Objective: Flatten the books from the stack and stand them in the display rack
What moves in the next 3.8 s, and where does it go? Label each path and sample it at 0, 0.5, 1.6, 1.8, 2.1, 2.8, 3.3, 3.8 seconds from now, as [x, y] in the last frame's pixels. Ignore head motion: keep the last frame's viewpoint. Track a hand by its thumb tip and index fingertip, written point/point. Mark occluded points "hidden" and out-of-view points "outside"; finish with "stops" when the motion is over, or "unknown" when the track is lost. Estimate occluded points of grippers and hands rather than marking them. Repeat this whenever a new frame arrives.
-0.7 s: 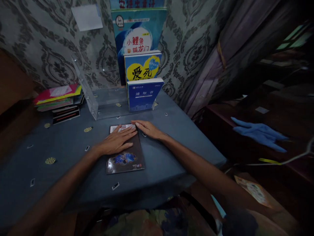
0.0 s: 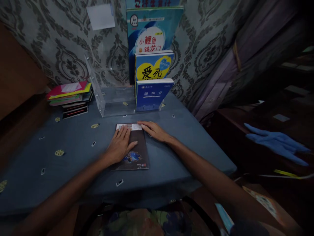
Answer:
left hand: [137, 142]/[131, 127] [122, 157]/[125, 137] [144, 169]/[153, 151] [143, 182]/[155, 164] [142, 181]/[153, 162] [118, 118]/[127, 117] [119, 119]/[127, 121] [123, 126]/[128, 122]
right hand: [140, 126]/[134, 123] [140, 126]/[135, 123] [140, 127]/[134, 124] [139, 127]/[134, 124] [139, 127]/[134, 124] [121, 140]/[117, 131] [107, 177]/[100, 165] [112, 186]/[104, 168]

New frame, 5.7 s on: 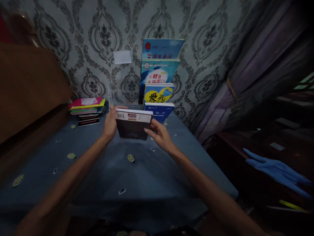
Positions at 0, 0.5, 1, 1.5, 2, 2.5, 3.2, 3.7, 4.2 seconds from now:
blue and purple paperback with gold title and dark back cover: [133, 125] [130, 159] [128, 155] [128, 156] [129, 156] stops
left hand: [112, 105]/[128, 109] [125, 194]/[136, 167] [124, 169]/[129, 151] [118, 146]/[119, 135] [118, 146]/[119, 136] [131, 147]/[132, 138] [138, 156]/[143, 150] [140, 173]/[149, 168] [141, 182]/[150, 174]
right hand: [144, 130]/[140, 123] [144, 162]/[136, 162] [142, 157]/[134, 157] [120, 148]/[116, 141] [131, 143]/[130, 136] [138, 134]/[134, 129] [137, 134]/[132, 132] stops

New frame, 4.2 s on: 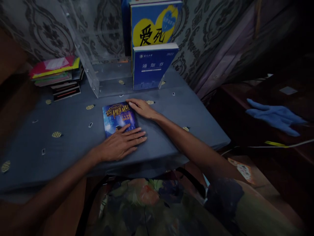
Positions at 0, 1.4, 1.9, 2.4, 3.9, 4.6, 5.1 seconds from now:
left hand: [138, 148]/[147, 139] [110, 120]/[110, 111] [110, 113]/[110, 107] [116, 113]/[115, 105] [129, 110]/[132, 103] [131, 113]/[134, 108] [131, 119]/[136, 113]
right hand: [128, 102]/[123, 101] [114, 119]/[106, 113] [119, 113]/[113, 106] [128, 109]/[122, 102] [137, 114]/[127, 110] [138, 119]/[128, 114] [140, 123]/[129, 120]

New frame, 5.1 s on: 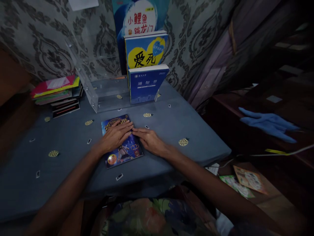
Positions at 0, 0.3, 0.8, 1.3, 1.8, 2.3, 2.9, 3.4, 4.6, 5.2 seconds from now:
blue and purple paperback with gold title and dark back cover: [121, 140] [120, 139] [120, 139] [113, 128] [112, 128] [112, 128] [111, 128] [109, 129] [114, 128] [114, 131]
left hand: [130, 133]/[134, 127] [131, 138]/[136, 132] [133, 146]/[139, 137] [126, 131]/[130, 126] [128, 136]/[132, 129] [130, 148]/[134, 136] [120, 158]/[120, 143] [109, 163]/[109, 149] [107, 163]/[107, 147] [107, 159]/[109, 146]
right hand: [139, 136]/[128, 134] [140, 144]/[130, 139] [138, 158]/[132, 149] [129, 142]/[127, 138] [130, 141]/[127, 140] [135, 146]/[129, 146] [134, 146]/[129, 146] [115, 159]/[106, 152] [110, 118]/[108, 113] [117, 139]/[114, 129]

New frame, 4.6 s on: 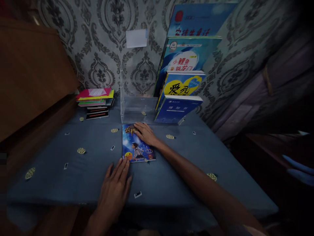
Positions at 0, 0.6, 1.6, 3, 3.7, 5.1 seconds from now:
blue and purple paperback with gold title and dark back cover: [137, 142] [138, 144] [141, 143] [143, 147] [150, 133] [165, 131]
left hand: [128, 175]/[131, 159] [128, 171]/[132, 158] [151, 161]/[156, 151] [134, 119]/[136, 121] [148, 136]/[140, 128] [145, 142]/[139, 127]
right hand: [134, 131]/[133, 125] [140, 153]/[137, 142] [158, 150]/[150, 144] [153, 141]/[150, 139] [163, 141]/[165, 145] [160, 150]/[163, 145]

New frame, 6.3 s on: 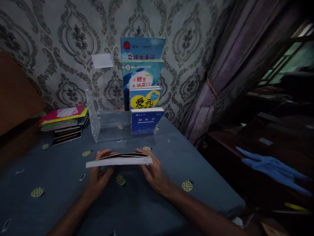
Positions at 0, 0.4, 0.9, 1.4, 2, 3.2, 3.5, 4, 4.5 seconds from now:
blue and purple paperback with gold title and dark back cover: [120, 161] [121, 164] [145, 134] [147, 113] [145, 118] stops
left hand: [115, 163]/[111, 154] [115, 163]/[112, 151] [137, 131]/[132, 122] [140, 119]/[136, 114] [136, 120]/[134, 119] [132, 123]/[130, 117] [133, 123]/[128, 115] [133, 125]/[128, 115] [133, 119]/[130, 111]
right hand: [140, 161]/[134, 150] [142, 160]/[136, 148] [160, 131]/[156, 122] [160, 118]/[156, 115] [156, 122]/[154, 117] [156, 122]/[153, 113] [156, 123]/[153, 115] [157, 124]/[152, 116] [153, 118]/[156, 107]

